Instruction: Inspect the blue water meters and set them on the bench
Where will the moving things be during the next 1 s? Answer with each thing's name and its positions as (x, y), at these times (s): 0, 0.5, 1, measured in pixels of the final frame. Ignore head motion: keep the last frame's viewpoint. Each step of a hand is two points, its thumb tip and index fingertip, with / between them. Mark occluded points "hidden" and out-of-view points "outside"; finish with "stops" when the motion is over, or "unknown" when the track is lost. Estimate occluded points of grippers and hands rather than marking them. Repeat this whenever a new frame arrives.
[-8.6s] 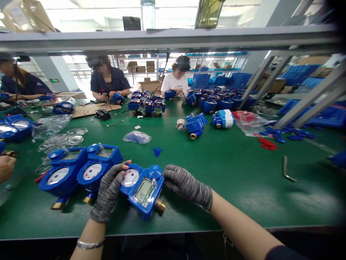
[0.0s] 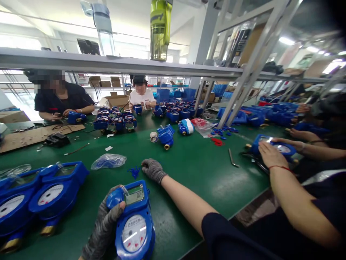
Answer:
blue water meter with LCD and white dial: (132, 218) (135, 215) (138, 212)
right hand: (142, 167)/(143, 165) (144, 178)/(146, 175) (152, 178)/(151, 176)

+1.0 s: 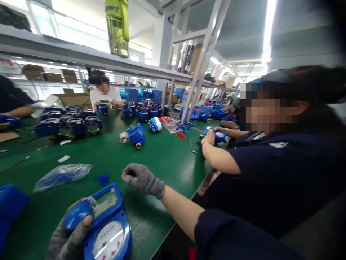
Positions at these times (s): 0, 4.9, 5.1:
blue water meter with LCD and white dial: (106, 223) (92, 220) (78, 231)
left hand: (90, 214)/(84, 200) (53, 217)/(59, 208) (52, 215)/(58, 207)
right hand: (122, 180)/(120, 179) (99, 197)/(97, 197) (80, 229)/(78, 231)

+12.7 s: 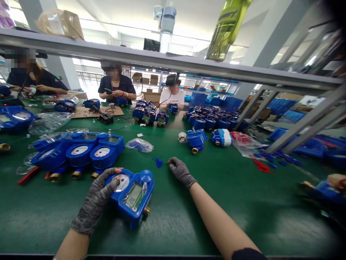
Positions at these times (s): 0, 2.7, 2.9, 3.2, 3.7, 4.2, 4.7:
blue water meter with LCD and white dial: (130, 193) (130, 188) (127, 196) stops
right hand: (171, 164)/(168, 162) (151, 205)/(150, 201) (155, 203)/(151, 201) (153, 204)/(151, 205) (153, 201)/(149, 203) (152, 203)/(149, 204) (156, 202)/(150, 199)

